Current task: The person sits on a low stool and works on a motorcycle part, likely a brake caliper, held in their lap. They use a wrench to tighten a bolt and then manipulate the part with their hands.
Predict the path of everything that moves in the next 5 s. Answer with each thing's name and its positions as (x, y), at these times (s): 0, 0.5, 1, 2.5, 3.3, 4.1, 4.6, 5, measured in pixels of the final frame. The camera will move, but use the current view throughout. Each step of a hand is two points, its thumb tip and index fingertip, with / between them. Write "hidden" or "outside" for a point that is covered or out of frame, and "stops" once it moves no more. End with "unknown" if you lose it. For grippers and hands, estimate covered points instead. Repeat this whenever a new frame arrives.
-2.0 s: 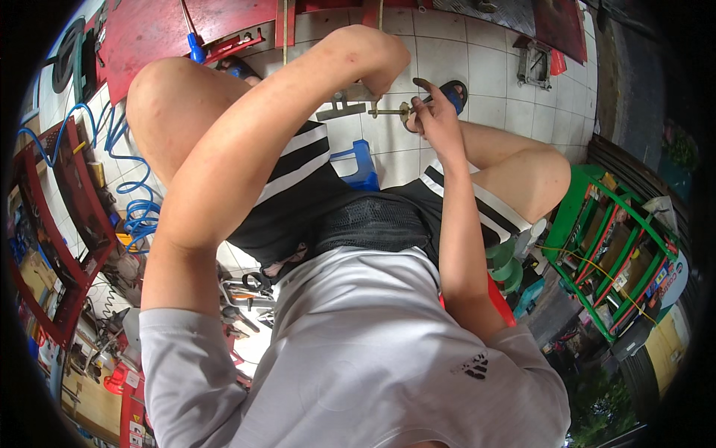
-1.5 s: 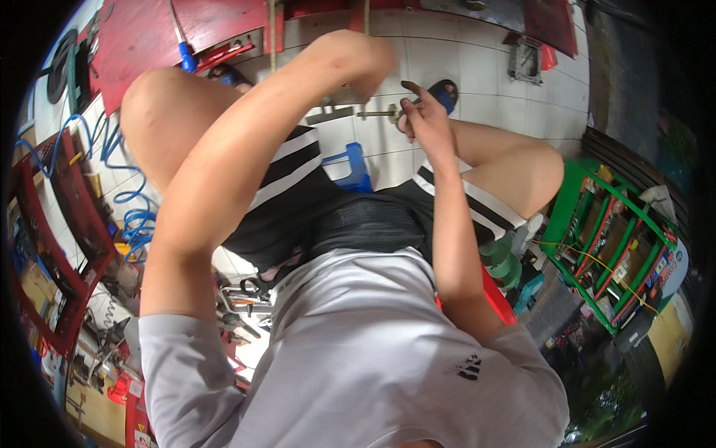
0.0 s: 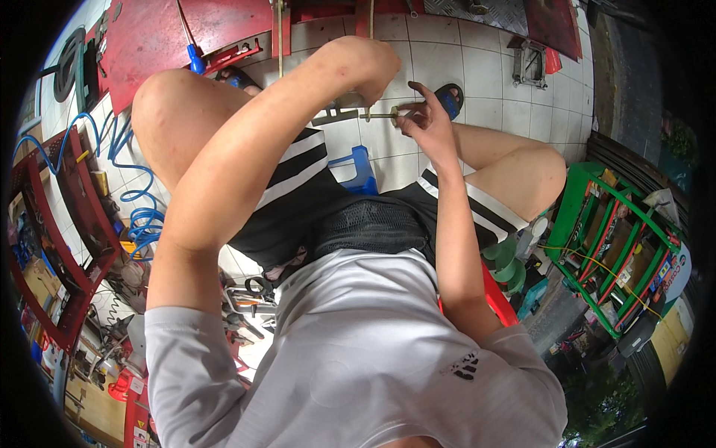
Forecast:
left hand: (363, 93)/(362, 85) (363, 92)/(366, 82) (361, 91)/(363, 85) (386, 110)/(392, 93) (345, 96)/(356, 86) (342, 96)/(355, 87) (339, 95)/(352, 85) (338, 95)/(349, 85)
right hand: (401, 114)/(406, 86) (429, 97)/(410, 89) (408, 111)/(403, 90) (396, 110)/(388, 114) (400, 112)/(390, 122) (391, 116)/(406, 86) (388, 109)/(398, 87) (405, 101)/(399, 90)

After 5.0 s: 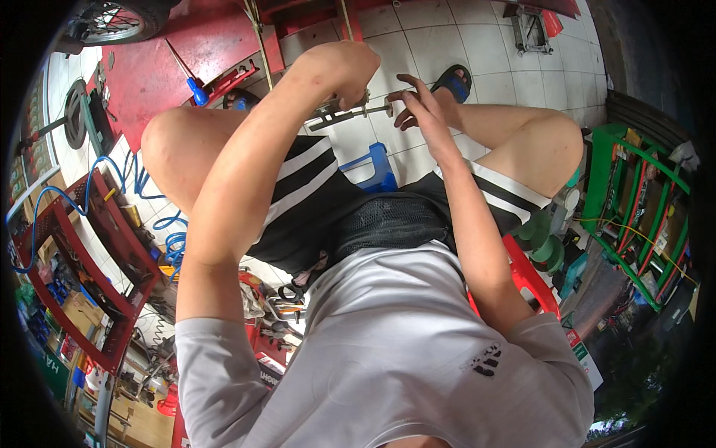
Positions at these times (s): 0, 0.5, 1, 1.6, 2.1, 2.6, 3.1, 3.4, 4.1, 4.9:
right hand: (403, 92)/(396, 82) (415, 85)/(399, 82) (392, 105)/(387, 100) (402, 91)/(390, 116) (411, 83)/(407, 116) (396, 99)/(388, 122) (398, 102)/(388, 127) (396, 105)/(387, 118) (386, 110)/(378, 98) (386, 121)/(383, 79)

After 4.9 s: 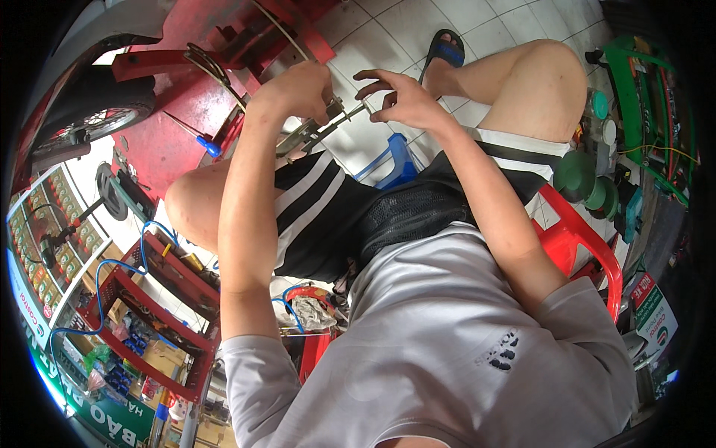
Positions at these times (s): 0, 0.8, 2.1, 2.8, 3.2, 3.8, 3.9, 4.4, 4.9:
right hand: (376, 118)/(358, 79) (372, 103)/(366, 75) (374, 90)/(374, 68) (369, 91)/(364, 73) (381, 75)/(367, 78) (386, 70)/(368, 76) (387, 69)/(366, 75) (365, 109)/(360, 105) (358, 115)/(353, 103)

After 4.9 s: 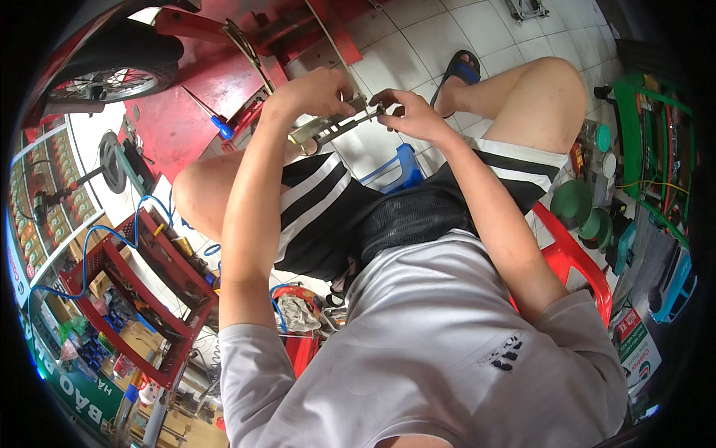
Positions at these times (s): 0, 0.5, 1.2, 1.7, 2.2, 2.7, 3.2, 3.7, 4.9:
brass threaded bolt with round disc head: (370, 115) (376, 111) (371, 84) (365, 86) (365, 92) (366, 97) stops
left hand: (349, 111)/(342, 100) (352, 88)/(351, 100) (348, 83)/(338, 79) (346, 101)/(341, 90) (348, 102)/(349, 105) (350, 102)/(353, 107) (349, 101)/(349, 107) (352, 105)/(349, 109) (348, 101)/(351, 111)
right hand: (377, 116)/(373, 105) (386, 109)/(379, 101) (379, 84)/(375, 82) (383, 65)/(381, 78) (393, 58)/(383, 63) (396, 53)/(387, 55) (396, 58)/(388, 57) (395, 61)/(386, 60) (387, 91)/(378, 77)

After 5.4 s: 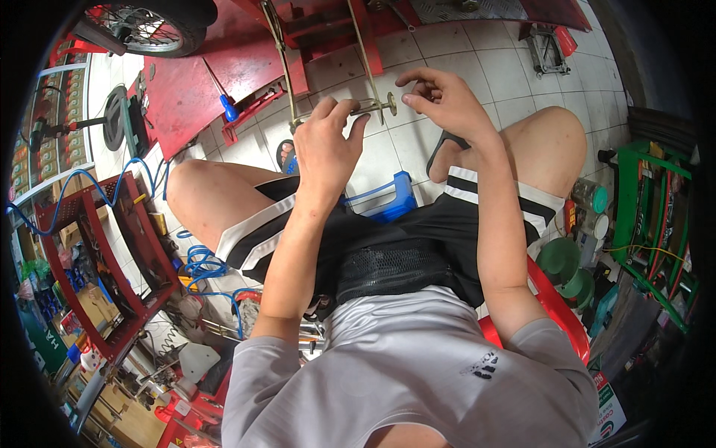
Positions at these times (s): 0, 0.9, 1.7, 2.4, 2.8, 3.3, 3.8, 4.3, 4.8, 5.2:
left hand: (363, 120)/(355, 109) (366, 115)/(368, 86) (358, 111)/(356, 75) (364, 114)/(362, 77) (363, 115)/(363, 78) (363, 113)/(361, 74) (365, 115)/(361, 79) (362, 114)/(360, 78) (363, 114)/(360, 78) (361, 116)/(364, 89)
right hand: (406, 99)/(401, 86) (406, 99)/(400, 86) (406, 99)/(399, 87) (405, 108)/(395, 92) (405, 106)/(395, 91) (405, 106)/(396, 90) (403, 106)/(394, 89) (401, 106)/(392, 89) (398, 112)/(390, 94) (391, 122)/(386, 99)

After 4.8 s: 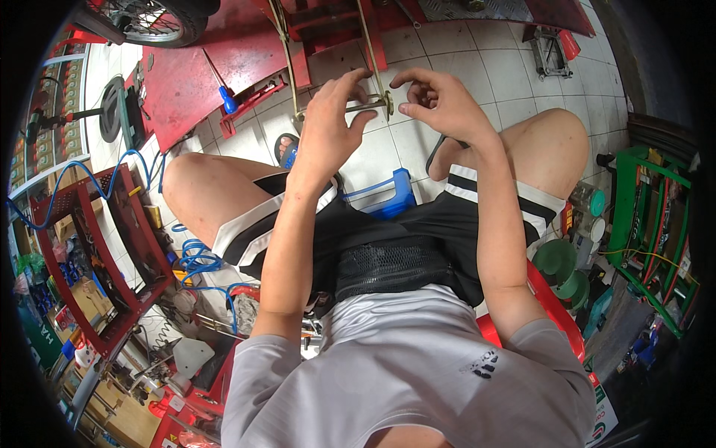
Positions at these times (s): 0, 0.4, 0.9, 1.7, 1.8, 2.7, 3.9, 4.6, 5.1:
brass threaded bolt with round disc head: (368, 105) (371, 107) (385, 99) hidden hidden hidden (388, 95) stops
brass threaded bolt with round disc head: (473, 4) (473, 4) (473, 4) hidden hidden (352, 91) (301, 120) (294, 123) (293, 124)
left hand: (367, 110)/(366, 73) (365, 111)/(369, 84) (377, 107)/(383, 93) (397, 90)/(398, 71) (398, 92)/(400, 73) (330, 113)/(322, 67) (300, 135)/(292, 125) (302, 132)/(299, 118) (302, 124)/(301, 106)
right hand: (402, 108)/(395, 90) (395, 118)/(391, 95) (406, 122)/(398, 91) outside outside (343, 82)/(318, 83) (331, 113)/(327, 101) (317, 121)/(314, 112) (315, 121)/(313, 110)

